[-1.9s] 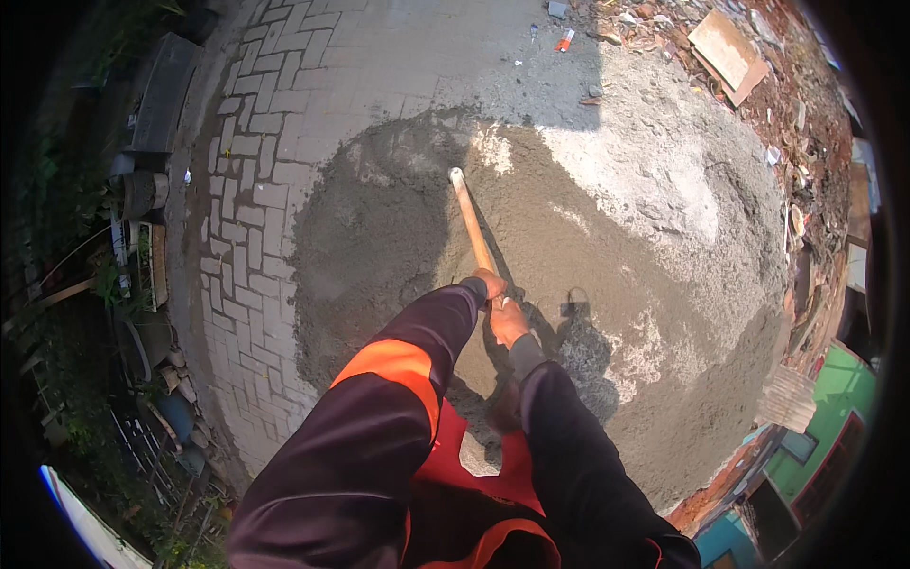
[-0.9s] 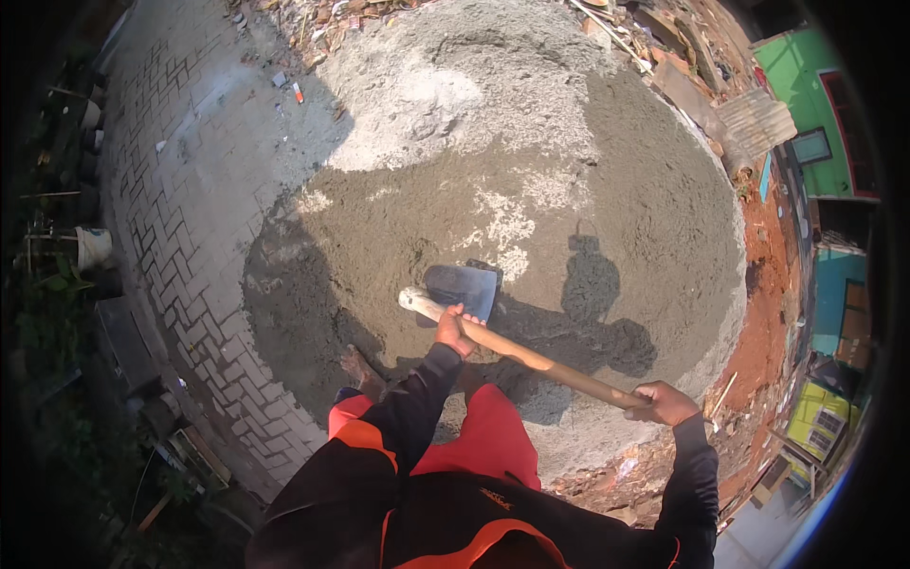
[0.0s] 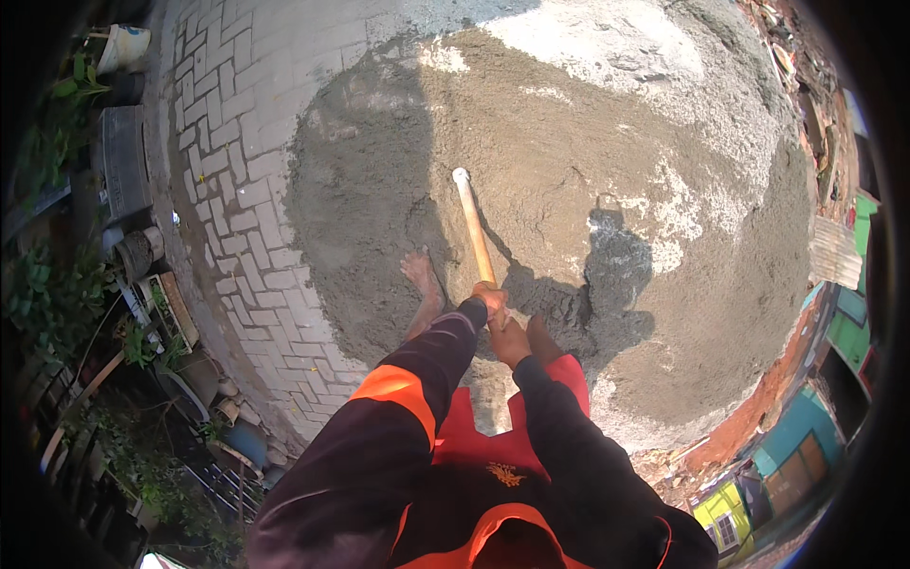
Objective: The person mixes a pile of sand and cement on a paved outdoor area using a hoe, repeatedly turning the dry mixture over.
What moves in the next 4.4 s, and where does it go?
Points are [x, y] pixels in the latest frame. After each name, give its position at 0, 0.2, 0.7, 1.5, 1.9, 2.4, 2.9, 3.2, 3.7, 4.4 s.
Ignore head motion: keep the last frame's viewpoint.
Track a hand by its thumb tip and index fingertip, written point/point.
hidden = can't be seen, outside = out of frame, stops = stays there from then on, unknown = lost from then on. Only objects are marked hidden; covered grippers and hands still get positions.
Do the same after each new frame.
wooden-handled hoe: [478, 242] [520, 259] [714, 416] [379, 126] [434, 216] [637, 359] [581, 347] [320, 207] [314, 192] [588, 327]
left hand: [505, 293]/[500, 294] [545, 271]/[543, 273] [744, 425]/[740, 428] [411, 145]/[408, 154] [461, 259]/[438, 257] [617, 308]/[614, 315] [569, 312]/[567, 315] [348, 201]/[349, 207] [352, 214]/[338, 216] [566, 277]/[565, 281]
right hand: [490, 315]/[500, 314] [563, 332]/[572, 341] [752, 514]/[759, 512] [408, 172]/[414, 177] [462, 284]/[465, 285] [710, 450]/[706, 460] [667, 468]/[675, 458] [392, 276]/[408, 273] [344, 230]/[348, 243] [663, 405]/[659, 411]

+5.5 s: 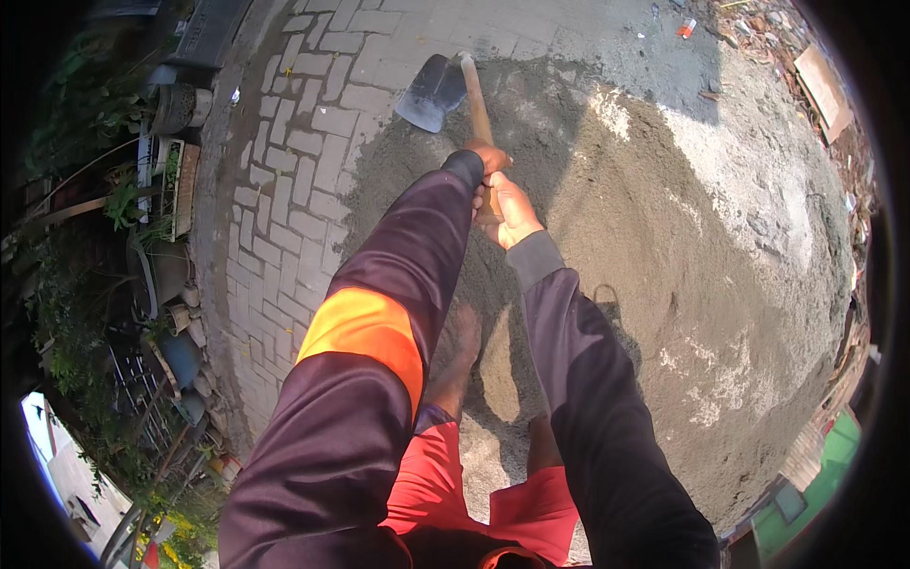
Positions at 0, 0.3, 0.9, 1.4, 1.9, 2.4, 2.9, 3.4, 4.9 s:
wooden-handled hoe: [479, 121] [549, 218] [662, 537] [653, 529] [417, 278] [341, 191] [473, 300] outside [552, 393]
left hand: [508, 165]/[490, 170] [561, 276]/[545, 269] [672, 457]/[665, 462] [678, 495]/[672, 493] [446, 276]/[438, 282] [379, 223]/[378, 230] [514, 345]/[508, 346] [659, 555]/[653, 556] [573, 399]/[566, 397]
right hand: [485, 181]/[483, 186] [544, 297]/[539, 298] outside outside [475, 421]/[494, 413] [368, 245]/[384, 251] [509, 381]/[519, 375] outside [575, 469]/[572, 468]

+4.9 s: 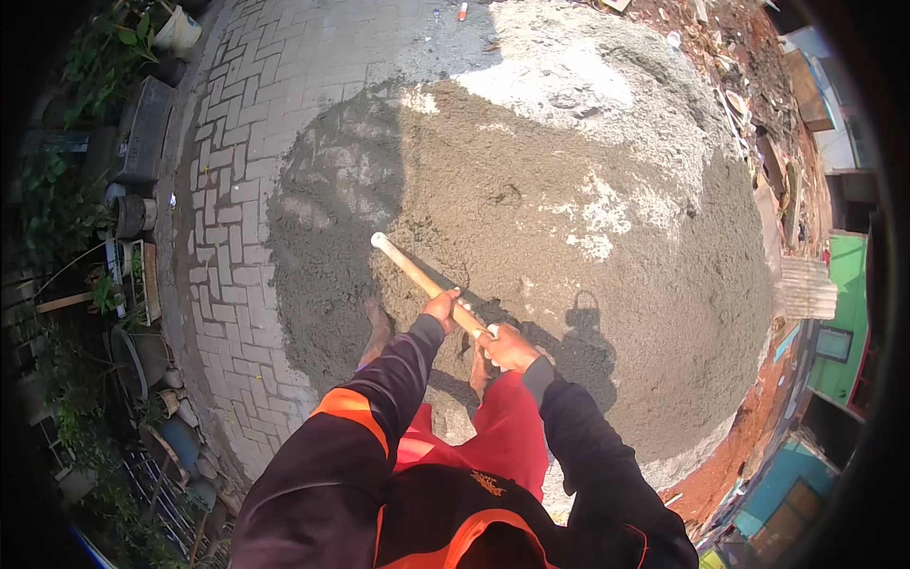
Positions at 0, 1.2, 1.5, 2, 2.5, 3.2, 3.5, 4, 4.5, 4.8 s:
wooden-handled hoe: [425, 283] [252, 274] [338, 201] [451, 353] [703, 453] [288, 236] [358, 292] [554, 421] [480, 375] [258, 265]
left hand: [458, 289]/[455, 294] [228, 213]/[226, 219] [386, 269]/[377, 268] [458, 344]/[456, 348] [715, 433]/[711, 441] [324, 256]/[318, 261] [391, 337]/[378, 335] [538, 371]/[539, 379] [456, 341]/[457, 346] [275, 262]/[277, 270]
right hand: [478, 336]/[486, 344] [352, 396]/[372, 388] [375, 301]/[386, 294] [494, 433]/[500, 430] [742, 526]/[749, 522] [351, 332]/[362, 318] [378, 364]/[386, 362] [614, 527]/[625, 520] [564, 475]/[575, 471] [306, 316]/[322, 321]

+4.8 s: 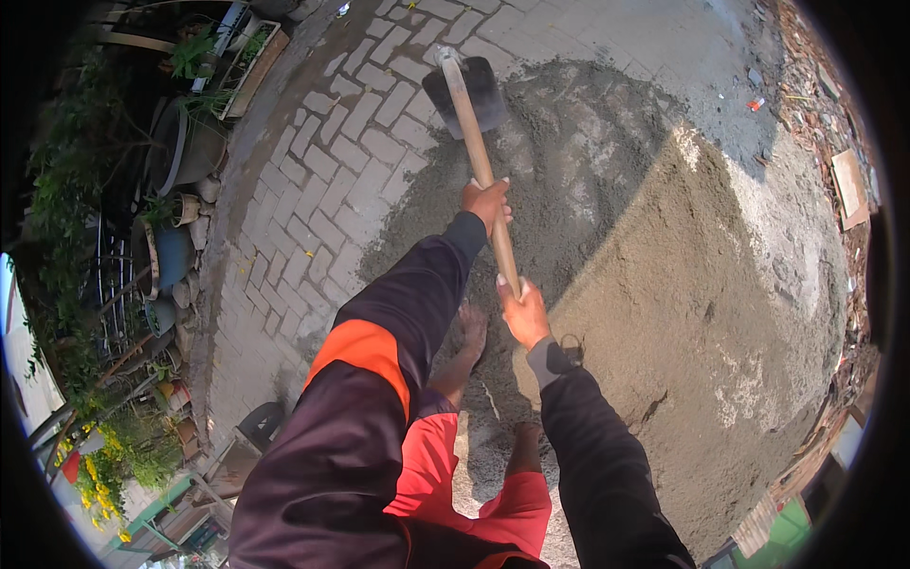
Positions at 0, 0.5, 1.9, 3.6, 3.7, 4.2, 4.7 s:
wooden-handled hoe: [481, 164] [449, 182] [525, 199] [579, 451] [575, 293] [573, 192] [598, 429]
left hand: [507, 181]/[492, 187] [472, 239]/[465, 240] [549, 224]/[532, 224] [596, 408]/[589, 409] [588, 292]/[580, 292] [572, 260]/[563, 257] [593, 386]/[592, 385]
right hand: [500, 280]/[507, 295] [465, 258]/[472, 267] [531, 318]/[533, 330] outside/[565, 561] [563, 416]/[564, 419] [562, 270]/[555, 284] [609, 489]/[601, 492]

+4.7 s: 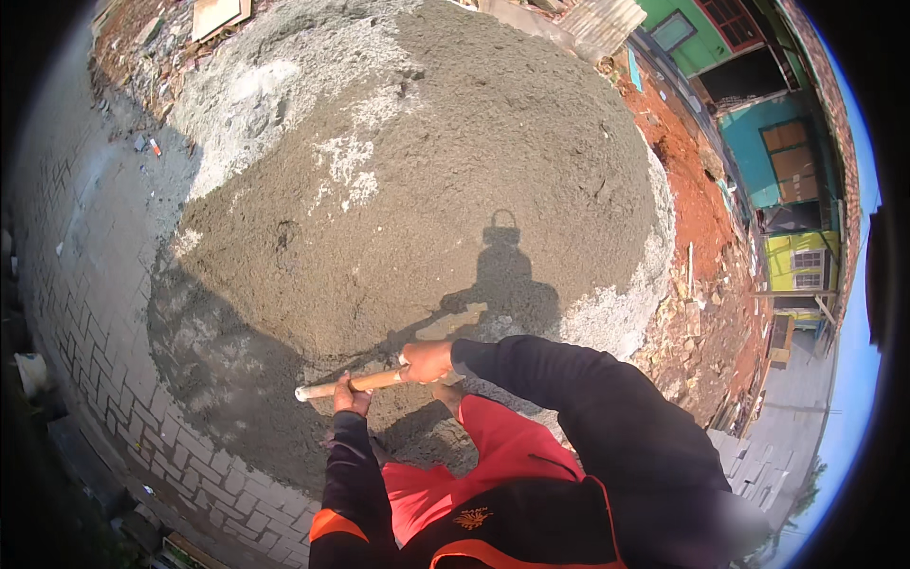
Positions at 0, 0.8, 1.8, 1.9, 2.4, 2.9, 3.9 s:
wooden-handled hoe: [364, 383] [505, 357] [258, 483] [294, 440] [440, 416] [653, 356] [301, 483]
left hand: [346, 373]/[349, 371] [407, 347]/[413, 352] [294, 478]/[291, 482] [351, 439]/[347, 444] [434, 397]/[436, 398] [639, 359]/[644, 355] [345, 476]/[344, 480]
right hand: [403, 381]/[420, 378] [653, 341]/[652, 329] [327, 498]/[323, 486] [372, 461]/[367, 449] [523, 420]/[524, 409] [767, 338]/[770, 326] [353, 485]/[362, 476]

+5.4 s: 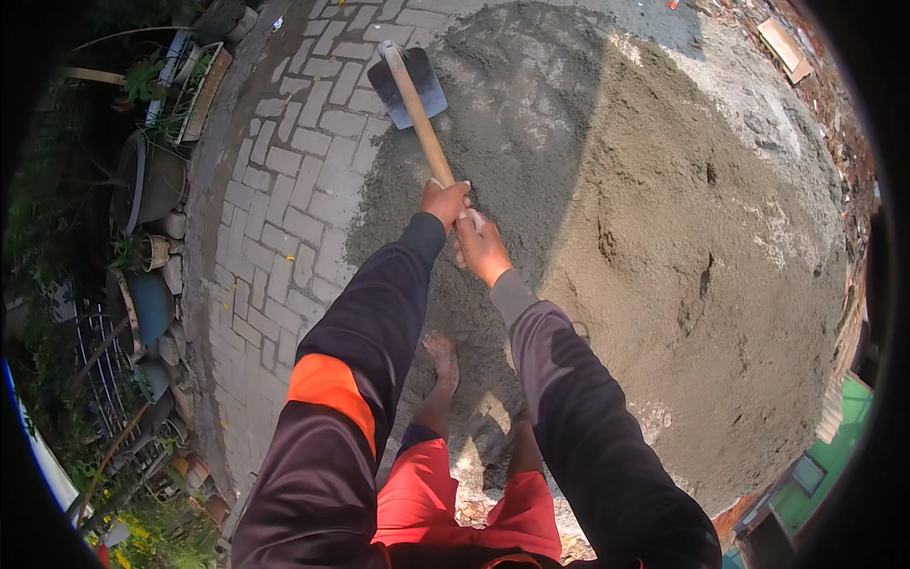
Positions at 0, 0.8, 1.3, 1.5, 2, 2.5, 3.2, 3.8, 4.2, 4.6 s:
wooden-handled hoe: [424, 128] [577, 324] [691, 566] [623, 478] [341, 176] [413, 285] outside [399, 214] [418, 226] [537, 345]
left hand: [465, 183]/[457, 187] [591, 339]/[583, 337] [678, 516]/[671, 518] [599, 414]/[595, 417] [381, 206]/[375, 215] [459, 329]/[438, 326] [666, 525]/[663, 526] [430, 243]/[422, 247] [450, 279]/[428, 272] [568, 379]/[551, 376]
right hand: [462, 211]/[456, 230] [615, 393]/[602, 408] unknown

